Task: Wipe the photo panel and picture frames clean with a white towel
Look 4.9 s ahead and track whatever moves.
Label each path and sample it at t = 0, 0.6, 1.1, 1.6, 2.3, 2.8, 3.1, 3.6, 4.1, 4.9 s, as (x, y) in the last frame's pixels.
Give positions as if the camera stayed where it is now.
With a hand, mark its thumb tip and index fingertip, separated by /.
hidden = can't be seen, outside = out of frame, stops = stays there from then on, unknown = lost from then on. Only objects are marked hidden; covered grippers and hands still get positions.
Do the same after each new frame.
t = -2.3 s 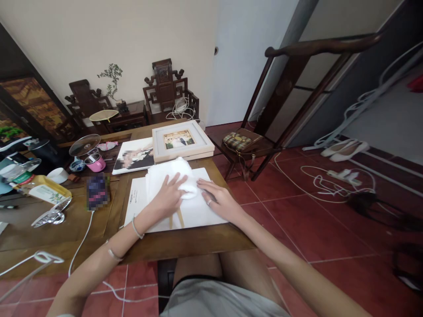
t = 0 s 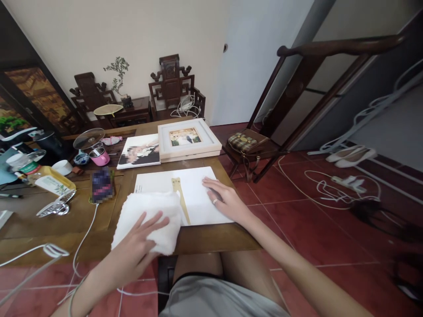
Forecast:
white towel: (148, 220) (141, 179) (141, 221) (139, 179) (146, 178) (148, 225) (150, 194) (174, 180) (178, 184) (186, 207)
left hand: (158, 247)/(153, 261) (154, 193)/(153, 195) (146, 246)/(145, 253) (151, 193)/(147, 198) (158, 186)/(156, 192) (161, 248)/(159, 257) (165, 211)/(163, 217) (194, 197)/(192, 198) (200, 202)/(200, 201) (203, 233)/(201, 231)

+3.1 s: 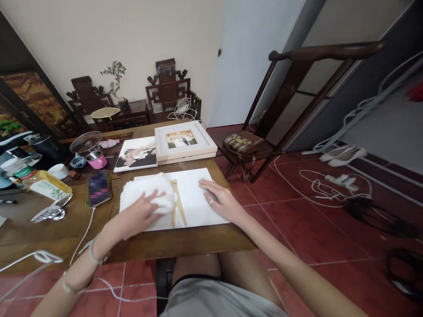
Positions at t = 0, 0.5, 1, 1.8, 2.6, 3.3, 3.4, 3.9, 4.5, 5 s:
white towel: (147, 196) (171, 182) (175, 186) (183, 209) (174, 216) (184, 172) (175, 174) (178, 193) (178, 208) (175, 187)
left hand: (162, 214)/(160, 219) (190, 199)/(189, 200) (196, 204)/(196, 202) (199, 234)/(198, 232) (178, 240)/(187, 243) (195, 180)/(199, 181) (187, 184)/(192, 184) (186, 214)/(193, 215) (186, 230)/(191, 230) (179, 207)/(190, 205)

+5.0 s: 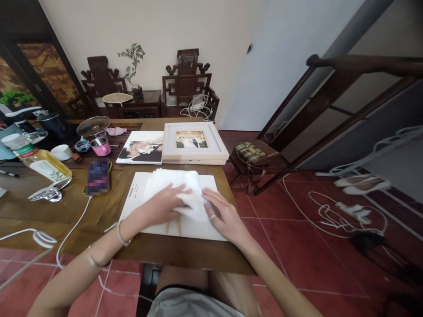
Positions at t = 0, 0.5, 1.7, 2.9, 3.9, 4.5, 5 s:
white towel: (175, 190) (166, 202) (139, 224) (129, 214) (142, 199) (171, 211) (163, 185)
left hand: (176, 212)/(188, 212) (172, 231)/(183, 234) (149, 248)/(152, 258) (122, 242)/(136, 245) (136, 223)/(150, 224) (169, 241)/(189, 243) (166, 203)/(179, 203)

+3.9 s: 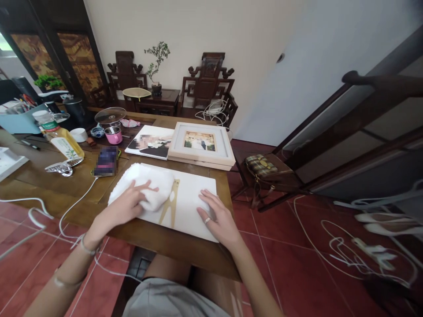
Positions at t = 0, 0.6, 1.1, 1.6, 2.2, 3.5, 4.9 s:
white towel: (143, 186) (169, 201) (166, 177) (172, 218) (191, 179) (174, 230) (125, 190)
photo panel with white back and gold stand: (172, 200) (171, 199) (171, 199) (169, 197) (169, 200) (169, 198) (177, 217)
left hand: (135, 206)/(146, 209) (161, 227)/(179, 234) (165, 194)/(178, 196) (181, 243)/(185, 243) (192, 190)/(202, 195) (175, 263)/(186, 268) (124, 208)/(127, 212)
right hand: (199, 208)/(196, 196) (200, 209)/(197, 196) (201, 208)/(196, 196) (206, 208)/(196, 194) (203, 206)/(195, 195) (211, 204)/(204, 190) (156, 253)/(160, 222)

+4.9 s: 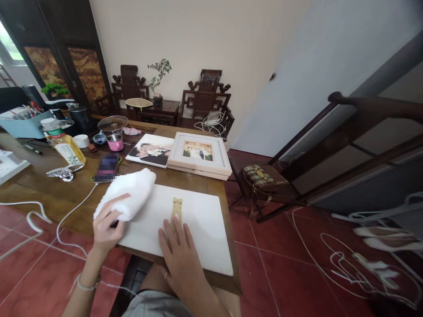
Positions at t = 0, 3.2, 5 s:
white towel: (126, 196) (132, 224) (132, 224)
photo panel with white back and gold stand: (174, 225) (120, 167) hidden
wedding couple photo panel: (151, 150) (135, 137) hidden
left hand: (123, 214)/(125, 219) (110, 174)/(120, 171) (146, 162)/(149, 163)
right hand: (153, 262)/(158, 230) (142, 137)/(143, 137) unknown

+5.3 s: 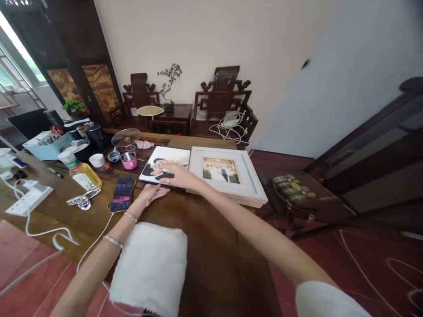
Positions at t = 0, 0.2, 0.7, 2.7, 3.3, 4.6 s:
white towel: (151, 268) (151, 268) (151, 268) (145, 241) (201, 259) (243, 218)
light wooden picture frame with wedding photo: (223, 172) (223, 172) (222, 170) (199, 247) (203, 268) (192, 247)
left hand: (163, 184)/(165, 185) (165, 185)/(166, 190) (196, 173)/(190, 174) (150, 265)/(158, 244) (209, 283)/(223, 269) (158, 244)/(175, 234)
right hand: (162, 181)/(155, 172) (207, 165)/(201, 160) (251, 180)/(255, 185) (243, 279)/(251, 284) outside/(224, 285) (250, 250)/(240, 252)

